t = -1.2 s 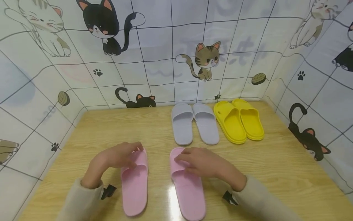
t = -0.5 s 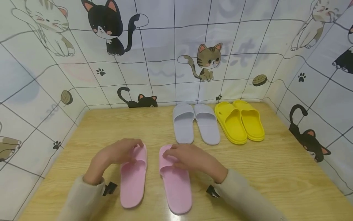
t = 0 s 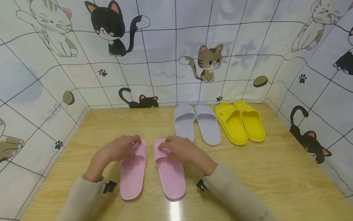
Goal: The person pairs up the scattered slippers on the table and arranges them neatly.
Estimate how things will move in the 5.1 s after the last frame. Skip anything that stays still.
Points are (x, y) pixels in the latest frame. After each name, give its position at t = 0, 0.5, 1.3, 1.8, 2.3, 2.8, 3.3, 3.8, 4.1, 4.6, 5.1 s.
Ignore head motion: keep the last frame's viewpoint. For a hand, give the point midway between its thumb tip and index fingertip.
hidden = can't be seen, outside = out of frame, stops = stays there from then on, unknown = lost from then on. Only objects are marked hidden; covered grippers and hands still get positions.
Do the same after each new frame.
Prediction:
pink slipper: (133, 169) (134, 166) (134, 166) (135, 166) (135, 166) (135, 164) (136, 159) (137, 154) (138, 151) (140, 147) (141, 143)
pink slipper: (170, 169) (168, 165) (167, 163) (167, 160) (166, 156) (166, 153) (165, 149) hidden hidden hidden (164, 140)
left hand: (139, 150) (142, 149) (145, 161) (143, 167) (142, 172) (143, 170) (144, 164) (145, 159) (146, 156) (147, 151) (149, 147)
right hand: (163, 154) (160, 160) (162, 175) (162, 171) (161, 167) unknown

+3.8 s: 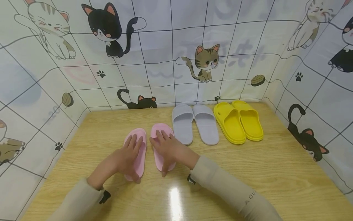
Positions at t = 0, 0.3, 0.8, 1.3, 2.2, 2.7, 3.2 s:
pink slipper: (135, 154) (136, 152) (138, 147) (139, 143) (141, 137) hidden hidden
pink slipper: hidden hidden hidden (163, 140) (162, 134) (162, 131) (162, 127)
left hand: (143, 159) (144, 156) (145, 151) (147, 147) (148, 140) unknown

